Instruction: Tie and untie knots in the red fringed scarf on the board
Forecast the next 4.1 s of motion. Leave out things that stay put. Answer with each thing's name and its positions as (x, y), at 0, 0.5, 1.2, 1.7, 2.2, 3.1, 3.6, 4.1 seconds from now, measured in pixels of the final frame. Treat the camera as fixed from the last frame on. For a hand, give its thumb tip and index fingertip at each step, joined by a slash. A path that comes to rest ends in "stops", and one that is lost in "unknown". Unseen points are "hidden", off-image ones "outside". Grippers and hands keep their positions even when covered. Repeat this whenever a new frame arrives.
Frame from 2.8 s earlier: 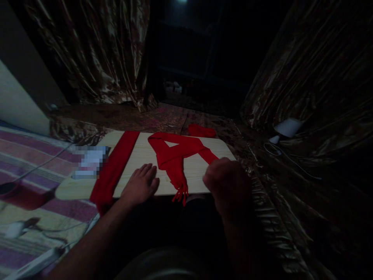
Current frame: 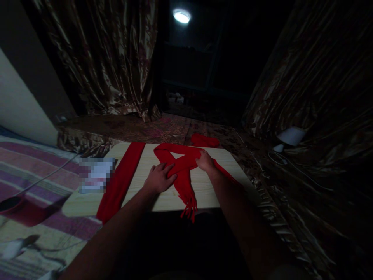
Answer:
red fringed scarf: (185, 163) (180, 162) (183, 167) (184, 169) (192, 164) (190, 163) (187, 170) (187, 172)
left hand: (175, 175)/(173, 164) (174, 173)/(168, 159) (171, 175)/(168, 169) (165, 171)/(171, 170) (180, 182)/(191, 173) (177, 180)/(182, 163) (177, 183)/(184, 176) (176, 172)/(175, 170)
right hand: (197, 158)/(198, 152) (189, 157)/(187, 153) (184, 187)/(181, 174) (178, 197)/(166, 186) (173, 208)/(169, 192) (213, 161)/(210, 151) (183, 200)/(174, 190) (177, 208)/(176, 203)

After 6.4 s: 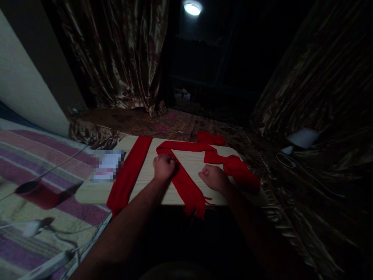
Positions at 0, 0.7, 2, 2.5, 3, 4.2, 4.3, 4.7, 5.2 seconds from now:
red fringed scarf: (189, 147) (195, 148) (197, 150) (195, 149) (195, 150) (191, 151) stops
left hand: (173, 160)/(174, 160) (174, 163)/(174, 161) (175, 163)/(174, 159) (166, 157)/(159, 151) (169, 157)/(164, 157) (155, 152)/(152, 149) (157, 153)/(155, 147) (161, 151)/(157, 147) unknown

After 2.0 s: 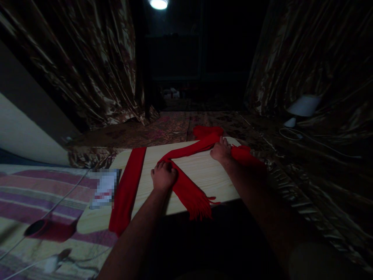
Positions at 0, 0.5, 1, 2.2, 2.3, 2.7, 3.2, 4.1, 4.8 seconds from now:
red fringed scarf: (192, 149) (190, 149) (190, 149) (187, 152) (187, 152) (186, 152) stops
left hand: (172, 169)/(171, 165) (162, 165)/(154, 160) (166, 163)/(161, 164) (150, 162)/(146, 159) (152, 162)/(149, 157) (155, 159)/(151, 157) unknown
right hand: (214, 151)/(216, 144) (195, 164)/(194, 162) (194, 165)/(193, 163) (195, 165)/(193, 162) (195, 165)/(193, 162) (195, 165)/(193, 162) (195, 165)/(193, 162) (177, 166)/(173, 164) (162, 159)/(164, 163)

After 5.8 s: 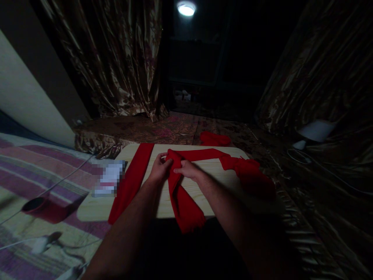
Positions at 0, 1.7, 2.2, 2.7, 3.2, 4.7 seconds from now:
red fringed scarf: (191, 156) (195, 164) (193, 166) (199, 150) (202, 150) (195, 156)
left hand: (173, 160)/(169, 155) (175, 168)/(177, 160) (176, 167)/(177, 162) (180, 157)/(176, 161) unknown
right hand: (173, 171)/(170, 166) (252, 167)/(250, 166) (230, 168)/(226, 163) (249, 145)/(249, 137) (251, 146)/(251, 137) (222, 155)/(222, 153)

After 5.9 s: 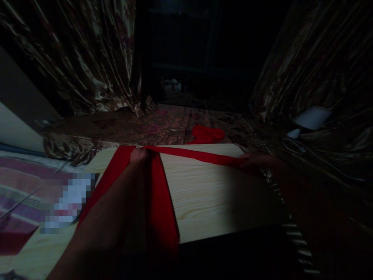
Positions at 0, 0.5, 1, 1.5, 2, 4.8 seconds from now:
red fringed scarf: (178, 152) (177, 161) (176, 161) (176, 162) (180, 151) (176, 153)
right hand: (239, 166)/(236, 164) (220, 171)/(215, 165) (217, 173)/(215, 169) (230, 189)/(223, 182) (250, 160)/(252, 156) (230, 154)/(228, 151)

